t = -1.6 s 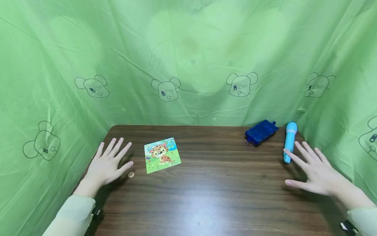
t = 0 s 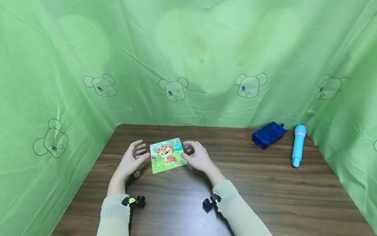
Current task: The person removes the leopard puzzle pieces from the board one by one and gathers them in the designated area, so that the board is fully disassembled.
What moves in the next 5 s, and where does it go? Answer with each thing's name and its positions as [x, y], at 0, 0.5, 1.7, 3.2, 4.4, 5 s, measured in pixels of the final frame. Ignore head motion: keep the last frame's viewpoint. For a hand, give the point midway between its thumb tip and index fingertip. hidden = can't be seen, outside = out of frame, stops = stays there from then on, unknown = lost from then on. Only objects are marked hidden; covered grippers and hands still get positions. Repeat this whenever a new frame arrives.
leopard puzzle board: [168, 155] [168, 155] [192, 157] stops
blue corner puzzle piece: [176, 144] [176, 143] [202, 148] stops
orange spotted puzzle piece: [166, 146] [166, 146] [192, 148] stops
left hand: [143, 148] [152, 155] [182, 158] stops
right hand: [181, 150] [180, 154] [204, 159] [200, 147] stops

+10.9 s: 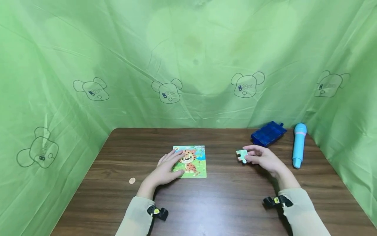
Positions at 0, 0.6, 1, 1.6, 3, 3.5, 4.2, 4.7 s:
blue corner puzzle piece: [242, 155] [259, 156] stops
right hand: [245, 153] [264, 157] [265, 157] [265, 156] [256, 152] [210, 152] [188, 153] [188, 154]

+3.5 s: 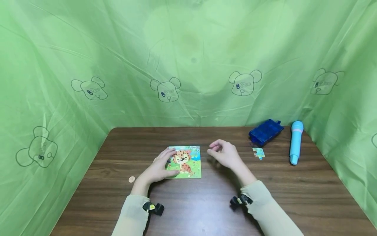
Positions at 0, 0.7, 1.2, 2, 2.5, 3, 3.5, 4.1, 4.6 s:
right hand: [209, 150] [187, 151] [187, 152] [186, 155] [185, 155] [185, 154] stops

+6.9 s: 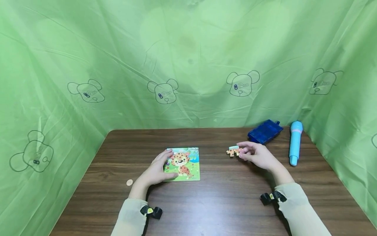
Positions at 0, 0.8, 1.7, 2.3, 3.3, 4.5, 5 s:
right hand: [238, 151] [244, 153] [243, 153] [244, 153] [232, 150] [188, 152] [177, 151]

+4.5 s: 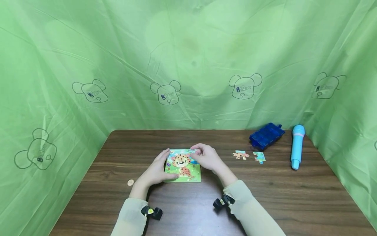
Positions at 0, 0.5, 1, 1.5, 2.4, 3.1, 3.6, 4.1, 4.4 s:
right hand: [190, 153] [178, 152] [177, 157] [176, 158] [174, 159] [176, 156] stops

